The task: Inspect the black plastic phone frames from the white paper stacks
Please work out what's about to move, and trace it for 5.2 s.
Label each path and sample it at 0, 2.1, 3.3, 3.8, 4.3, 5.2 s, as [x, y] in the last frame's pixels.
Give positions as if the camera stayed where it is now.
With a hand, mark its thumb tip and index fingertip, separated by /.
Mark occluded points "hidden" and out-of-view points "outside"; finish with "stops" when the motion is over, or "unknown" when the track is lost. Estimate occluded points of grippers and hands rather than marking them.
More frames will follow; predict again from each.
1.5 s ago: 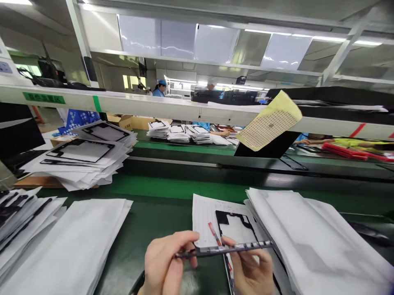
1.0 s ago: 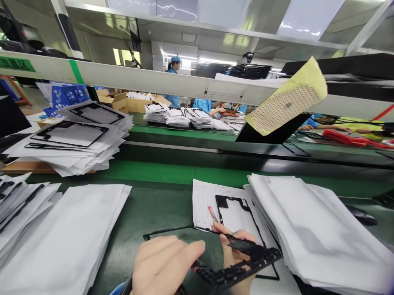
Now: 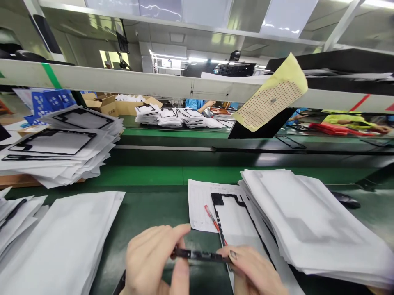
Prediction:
black plastic phone frame: [202, 256] [225, 219] hidden [144, 230] [168, 225] [52, 233]
left hand: [176, 246]/[190, 229] [163, 183]/[143, 167] [158, 229]/[157, 220] unknown
right hand: [235, 254]/[228, 254] [256, 221]/[236, 230] unknown

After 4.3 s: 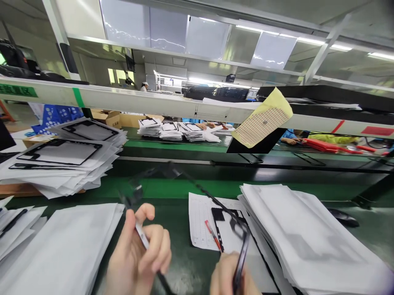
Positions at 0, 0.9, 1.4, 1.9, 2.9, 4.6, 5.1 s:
black plastic phone frame: [188, 225] [70, 239] [49, 271] [38, 283] [38, 283] hidden hidden
white translucent protective sheet: [305, 234] [305, 234] [305, 234] [175, 237] [185, 244] [78, 266] [78, 266]
left hand: [138, 206]/[149, 217] [47, 241]/[49, 242] [38, 254]/[28, 260] [165, 231]/[161, 221] [152, 260]/[137, 221] unknown

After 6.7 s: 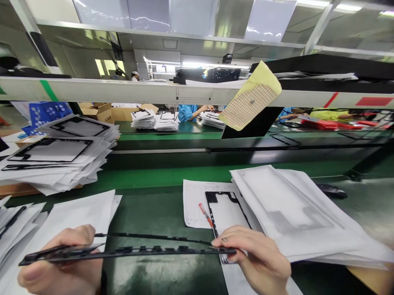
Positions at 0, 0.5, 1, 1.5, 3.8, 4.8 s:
black plastic phone frame: [129, 248] [156, 267] [157, 239] [183, 194] [180, 216] [179, 201]
right hand: [231, 247]/[223, 242] outside/[228, 286] [211, 243]/[204, 260] [222, 201]/[216, 213] unknown

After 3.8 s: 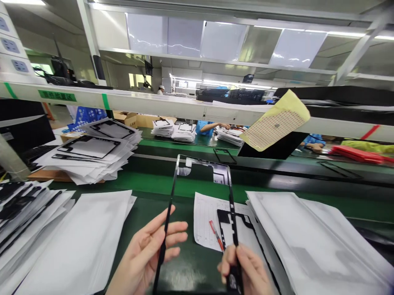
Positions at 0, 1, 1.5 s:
black plastic phone frame: [200, 228] [193, 213] [196, 231]
left hand: [168, 226]/[172, 209] [170, 216]/[171, 208] [163, 220]/[168, 210]

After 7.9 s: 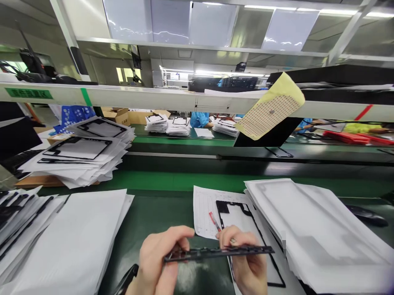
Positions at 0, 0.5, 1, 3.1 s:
black plastic phone frame: [219, 253] [218, 263] [210, 246] [155, 242]
left hand: [175, 258]/[193, 233] [200, 277]/[207, 254] [185, 239]/[197, 220] [116, 210]/[123, 223]
right hand: [236, 248]/[232, 249] [238, 249]/[237, 249] [228, 248]/[224, 249] [237, 277]/[209, 276]

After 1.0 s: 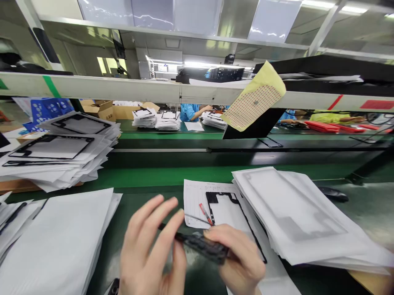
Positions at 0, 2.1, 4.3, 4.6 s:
black plastic phone frame: [194, 238] [139, 239] [136, 229] [161, 237]
left hand: [169, 233]/[180, 213] [96, 210]/[107, 223] unknown
right hand: [213, 237]/[208, 239] [219, 265]/[194, 266] [225, 230]/[220, 230] [227, 242]/[211, 259]

